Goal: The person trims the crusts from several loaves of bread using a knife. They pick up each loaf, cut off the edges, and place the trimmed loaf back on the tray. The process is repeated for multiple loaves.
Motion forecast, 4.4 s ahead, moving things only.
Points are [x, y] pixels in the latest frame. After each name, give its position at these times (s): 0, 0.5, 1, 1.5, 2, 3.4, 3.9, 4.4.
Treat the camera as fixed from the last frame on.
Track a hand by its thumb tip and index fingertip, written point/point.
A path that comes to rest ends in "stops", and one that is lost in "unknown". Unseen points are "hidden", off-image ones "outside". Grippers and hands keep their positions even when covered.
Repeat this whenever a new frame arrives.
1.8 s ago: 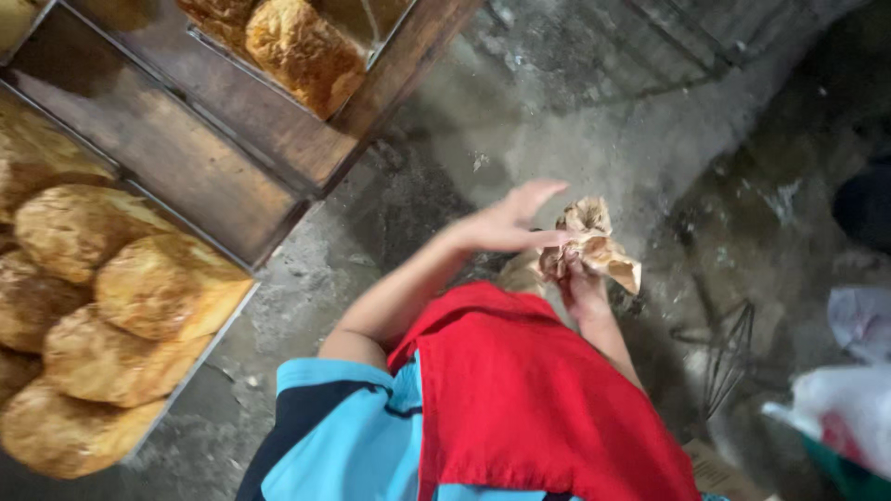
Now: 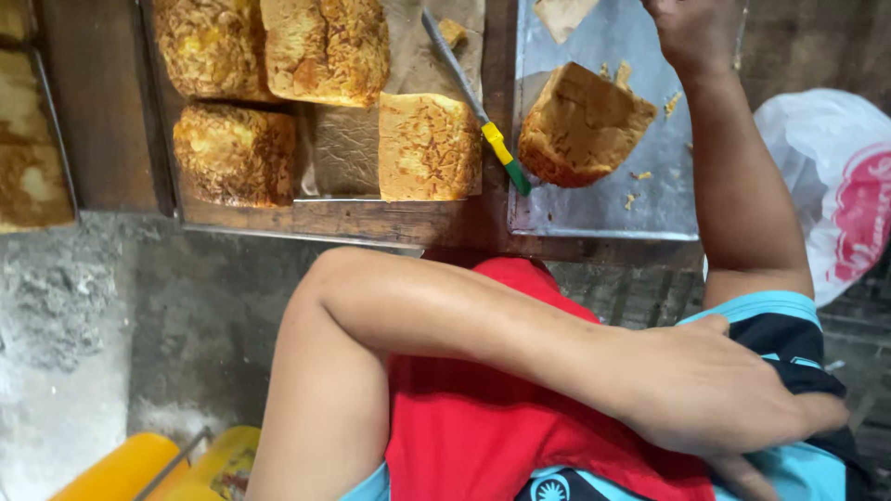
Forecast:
knife with yellow and green handle: [476, 109] [476, 109] [476, 109] [476, 109] [481, 146] [605, 160] [600, 160] [593, 149]
left hand: [767, 497]/[805, 434] [679, 481]/[721, 466] [386, 177]/[384, 142] [403, 178]/[413, 148] [406, 189]/[412, 161] [531, 115]/[521, 96] [540, 123]/[531, 105] [543, 123]/[534, 105]

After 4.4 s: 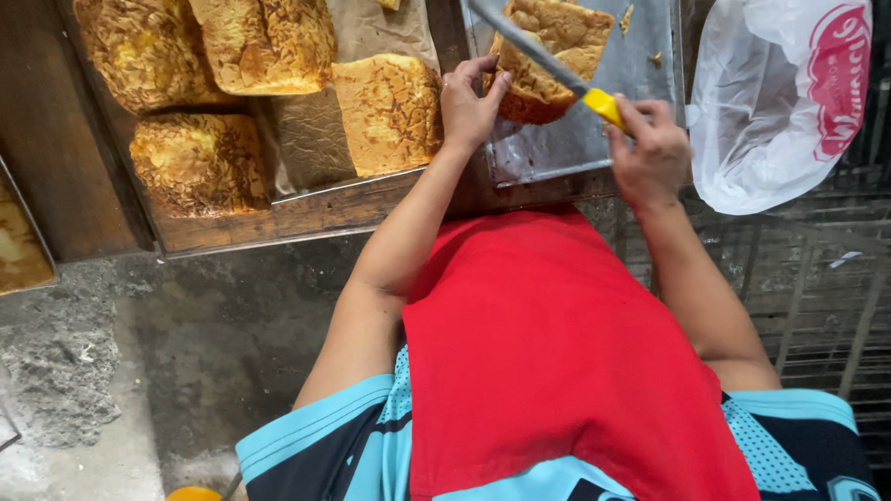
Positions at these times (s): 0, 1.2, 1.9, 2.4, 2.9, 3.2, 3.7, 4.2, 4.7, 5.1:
knife with yellow and green handle: [560, 72] [568, 46] [629, 51] [658, 90] [661, 101] [663, 101] [660, 104] [658, 110] [639, 119] [627, 119]
left hand: [507, 74]/[494, 58] [512, 82]/[500, 67] [506, 83]/[494, 68] [525, 3]/outside outside [504, 19]/[492, 20] [502, 16]/[491, 14] [505, 14]/[496, 18] [499, 11]/[492, 13] [498, 3]/[497, 5]
right hand: [607, 129]/[618, 98] [603, 106]/[612, 73] [637, 113]/[649, 86] [645, 159]/[664, 138] [651, 169]/[670, 146] [653, 170]/[673, 147] [650, 172]/[669, 150] [648, 175]/[666, 153] [638, 180]/[654, 155] [635, 174]/[650, 149]

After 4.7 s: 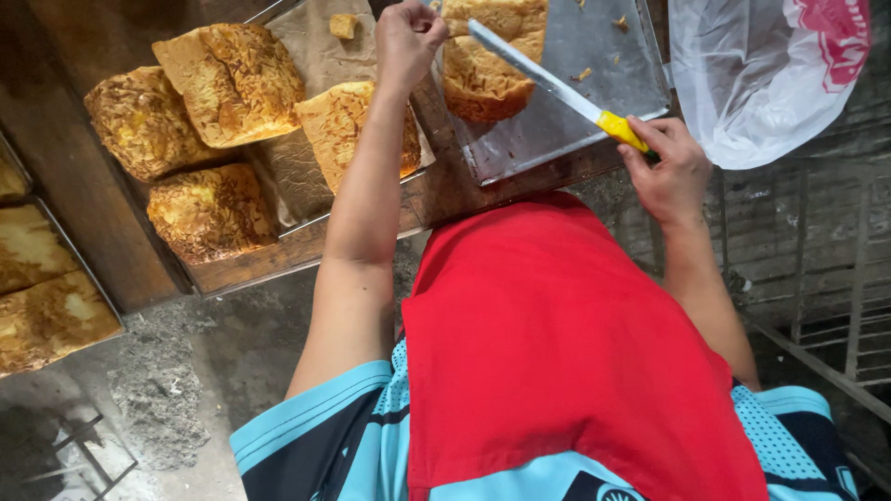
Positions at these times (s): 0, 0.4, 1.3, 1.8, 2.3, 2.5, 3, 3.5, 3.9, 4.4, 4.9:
knife with yellow and green handle: [568, 95] [557, 96] [615, 63] [563, 72] [581, 73] [550, 52] [544, 26] [578, 19] [562, 6] outside hidden
golden bread loaf: [494, 56] [495, 52] [499, 56] [493, 55] [494, 57] [497, 60] [500, 62] [510, 60] [488, 62] [474, 48] [503, 45]
left hand: [448, 11]/[442, 14] [444, 4]/[443, 6] [451, 31]/[443, 34] [480, 80]/[446, 24] [479, 84]/[449, 30] [483, 86]/[455, 31] [486, 89]/[462, 35] [496, 91]/[473, 38] [501, 121]/[423, 83] [504, 97]/[419, 53] [443, 86]/[463, 46]
right hand: [621, 149]/[632, 120] [615, 144]/[624, 115] [638, 128]/[655, 101] [611, 129]/[621, 101] [618, 122]/[630, 93] [603, 106]/[612, 76] [600, 85]/[608, 54] [606, 66]/[617, 36] [578, 34]/[566, 38] [522, 17]/[519, 1] [569, 2]/[564, 11]

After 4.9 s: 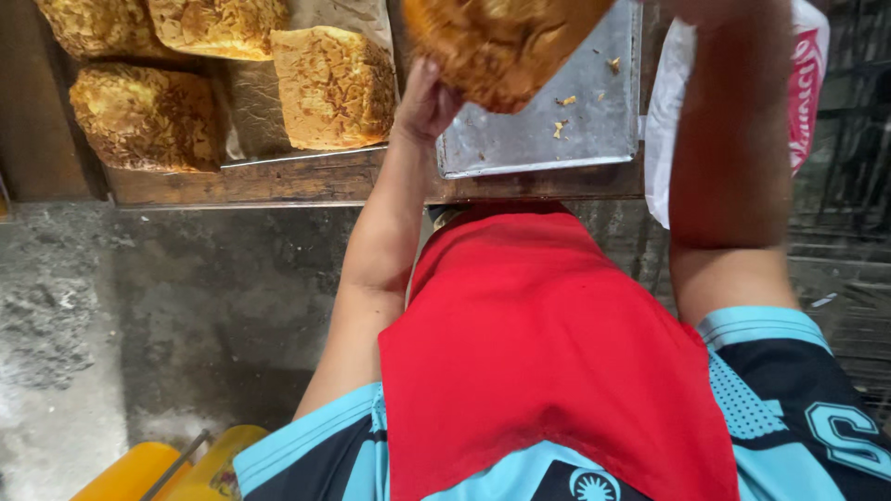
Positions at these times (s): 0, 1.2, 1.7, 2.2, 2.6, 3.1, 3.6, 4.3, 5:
knife with yellow and green handle: hidden [517, 60] [565, 64] [531, 79] [535, 69] [531, 55] [573, 67] [589, 17] [527, 95]
golden bread loaf: [504, 42] [484, 111] [492, 108] [497, 106] [499, 106] [496, 104] [491, 104] [490, 99] [492, 74]
left hand: [435, 60]/[467, 31] [437, 137]/[421, 97] [468, 134]/[445, 82] [473, 128]/[450, 76] [475, 130]/[455, 76] [472, 131]/[456, 77] [470, 133]/[449, 67] [481, 166]/[450, 77] [486, 121]/[433, 36]
right hand: [575, 23]/[569, 31] [573, 66]/[569, 53] [610, 113]/[620, 95] [585, 115]/[594, 99] [595, 105]/[606, 91] [593, 95]/[602, 82] [596, 109]/[599, 103] [551, 39]/[555, 31] [581, 140]/[593, 129]

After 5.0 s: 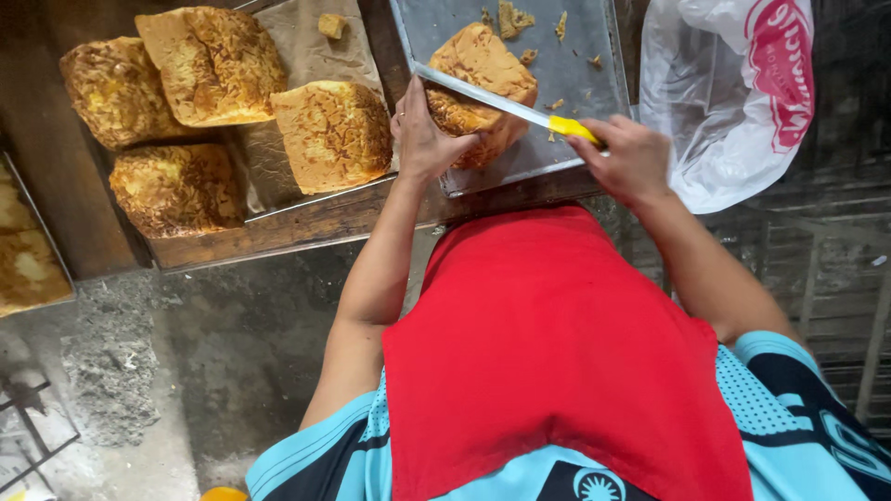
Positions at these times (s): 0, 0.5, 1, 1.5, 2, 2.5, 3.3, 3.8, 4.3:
knife with yellow and green handle: [512, 107] [544, 105] [559, 116] [565, 130] [595, 148] [554, 98] [540, 87] [517, 86] [517, 86]
golden bread loaf: [477, 92] [481, 96] [478, 99] [479, 103] [477, 102] [477, 108] [452, 173] [459, 160] [429, 156]
left hand: [480, 137]/[416, 68] [479, 143]/[423, 71] [473, 148]/[422, 78] [475, 152]/[424, 82] [469, 154]/[418, 82] [494, 172]/[438, 75] [456, 242]/[383, 199] [469, 221]/[402, 171] [449, 226]/[361, 175]
right hand: [574, 140]/[584, 127] [597, 142]/[612, 131] [598, 152]/[608, 137] [600, 166]/[607, 156] [604, 166]/[611, 160] [508, 122]/[517, 102] [551, 116]/[538, 101] [529, 120]/[536, 105] [525, 139]/[512, 104]

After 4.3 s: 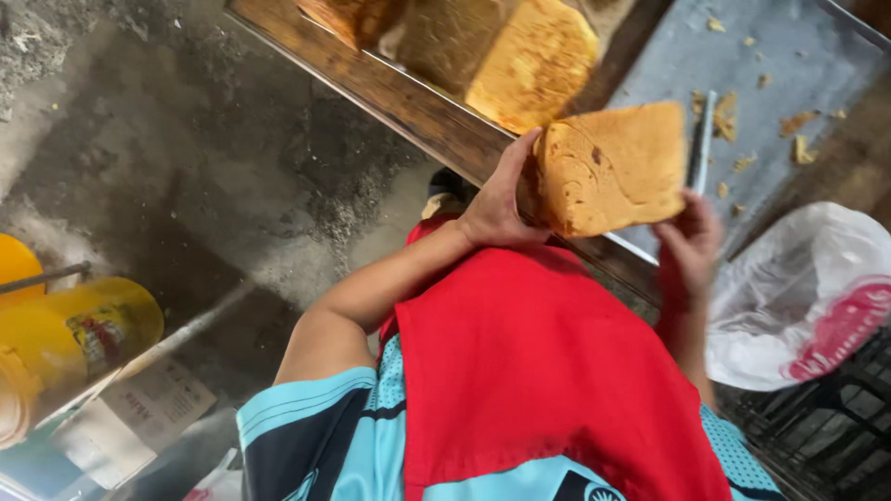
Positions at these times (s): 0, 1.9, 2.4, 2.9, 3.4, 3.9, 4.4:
golden bread loaf: [610, 168] [437, 24] [448, 29] [455, 46] [452, 28] stops
golden bread loaf: [533, 63] [533, 63] [533, 63] [533, 63] [533, 63] [533, 63] [548, 79]
small bread cube: outside outside [623, 7] [639, 26] [374, 372] hidden hidden
left hand: [551, 229]/[535, 126] [398, 82]/[415, 90] [425, 89]/[425, 93] [444, 85]/[424, 85] [437, 72]/[431, 72] [464, 142]/[461, 109] [518, 133]/[500, 61]

